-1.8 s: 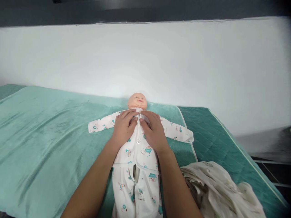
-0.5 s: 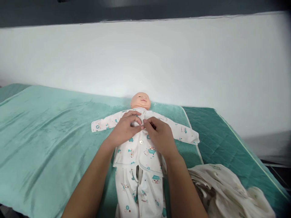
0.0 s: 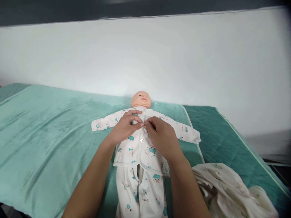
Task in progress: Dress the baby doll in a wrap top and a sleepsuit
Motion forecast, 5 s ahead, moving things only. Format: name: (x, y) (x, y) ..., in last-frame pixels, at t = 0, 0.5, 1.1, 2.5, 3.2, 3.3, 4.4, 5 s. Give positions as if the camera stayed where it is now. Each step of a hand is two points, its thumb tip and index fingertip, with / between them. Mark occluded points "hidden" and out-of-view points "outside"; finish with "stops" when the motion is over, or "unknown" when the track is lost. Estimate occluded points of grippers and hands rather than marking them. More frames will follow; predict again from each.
left hand: (144, 123)/(143, 128) (140, 127)/(141, 128) (142, 124)/(142, 127) (142, 125)/(144, 124) (141, 142)/(144, 141) (142, 143)/(144, 141) (143, 145)/(140, 144) (143, 145)/(140, 145)
right hand: (148, 122)/(147, 128) (147, 124)/(146, 128) (145, 124)/(146, 130) (144, 121)/(145, 127) (142, 137)/(146, 141) (142, 137)/(147, 142) (147, 135)/(149, 147) (146, 135)/(149, 147)

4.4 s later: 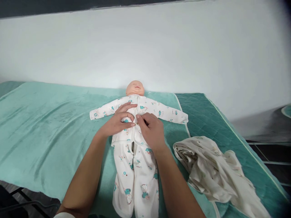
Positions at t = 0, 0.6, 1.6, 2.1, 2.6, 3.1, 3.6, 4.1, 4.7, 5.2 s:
white printed baby top: (135, 119) (136, 119) (136, 118) (135, 118) (135, 118) (134, 116) (135, 115) (116, 116) (116, 123) (114, 123)
left hand: (136, 124)/(134, 125) (136, 124)/(133, 125) (134, 125)/(132, 127) (135, 123)/(134, 122) (133, 137)/(134, 135) (133, 123)/(137, 120) (133, 119)/(130, 120) (110, 110)/(110, 109) (117, 109)/(124, 103) (113, 110)/(117, 101)
right hand: (138, 115)/(141, 126) (138, 115)/(141, 126) (135, 120)/(137, 127) (133, 121)/(137, 127) (133, 122)/(142, 133) (138, 118)/(139, 116) (142, 116)/(144, 118) (151, 114)/(148, 109) (154, 102)/(152, 100) (124, 106)/(124, 101)

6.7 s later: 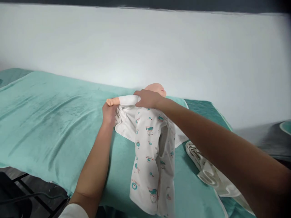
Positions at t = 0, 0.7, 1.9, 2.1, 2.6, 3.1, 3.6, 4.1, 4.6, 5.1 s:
baby doll with white cloth body: (155, 115) (151, 117) (151, 117) (149, 117) (144, 116) (146, 116) (144, 115) (148, 119) (149, 114) (149, 114)
white printed baby top: (128, 123) (129, 123) (179, 128) (181, 129) (176, 127) (178, 126) (172, 126) (177, 129) stops
white printed baby pants: (154, 156) (154, 156) (154, 156) (154, 156) (154, 156) (154, 156) (154, 156) (154, 156) (154, 156) (147, 147)
left hand: (119, 105)/(117, 99) (122, 104)/(123, 103) (170, 114)/(169, 110) (170, 113)/(169, 109) (164, 111)/(164, 109) (167, 108)/(169, 106) (158, 100)/(163, 98) (164, 107)/(164, 106) (128, 110)/(127, 108) (136, 103)/(134, 101)
right hand: (138, 105)/(134, 99) (170, 109)/(167, 102) (173, 110)/(172, 107) (175, 111)/(172, 109) (178, 111)/(174, 107) (180, 110)/(176, 107) (181, 109)/(179, 105) (169, 107)/(169, 98) (157, 108)/(154, 103) (161, 107)/(159, 100)

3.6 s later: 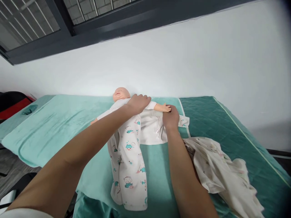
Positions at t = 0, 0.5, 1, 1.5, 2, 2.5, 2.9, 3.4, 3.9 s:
white printed baby pants: (128, 159) (128, 159) (128, 159) (126, 147) (127, 148) (125, 148) (125, 153) (123, 156) (123, 157)
left hand: (140, 105)/(146, 102) (146, 111)/(147, 110) (114, 117)/(117, 115) (121, 110)/(122, 108) (122, 113)/(121, 113) (122, 115)/(123, 112) (126, 119)/(121, 119) (119, 119)/(119, 121) (120, 120)/(121, 120)
right hand: (166, 110)/(165, 106) (150, 110)/(150, 102) (138, 113)/(138, 108) (140, 111)/(141, 105) (137, 116)/(140, 108) (135, 116)/(135, 110) (132, 119)/(136, 117) (139, 127)/(141, 137) (138, 124)/(143, 135)

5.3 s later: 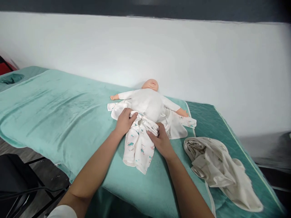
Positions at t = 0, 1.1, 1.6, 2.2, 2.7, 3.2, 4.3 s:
white printed baby pants: (140, 143) (136, 146) (138, 142) (139, 145) (139, 148) (135, 158) (103, 158)
left hand: (136, 114)/(134, 115) (133, 131)/(132, 129) (136, 127)/(135, 125) (135, 135)/(134, 135) (131, 144)/(132, 144) (125, 162)/(125, 162) (94, 110)/(86, 100)
right hand: (147, 130)/(151, 129) (145, 140)/(151, 146) (149, 134)/(151, 138) (148, 138)/(154, 145) (149, 147)/(151, 150) (143, 176)/(145, 179) unknown

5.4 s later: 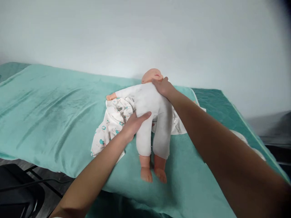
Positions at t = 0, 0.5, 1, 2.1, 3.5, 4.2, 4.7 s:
baby doll with white cloth body: (152, 106) (117, 97) (80, 95) (84, 94) stops
white printed baby top: (177, 121) (177, 121) (177, 121) (168, 122) (187, 163) (15, 217) outside
white printed baby pants: (111, 126) (111, 126) (111, 126) (111, 126) (147, 135) (35, 191) outside
left hand: (151, 112)/(152, 113) (103, 102)/(109, 106) (72, 100)/(81, 104) (60, 149)/(56, 141) (155, 142)/(138, 123) unknown
right hand: (152, 81)/(161, 81) (121, 74)/(130, 72) unknown

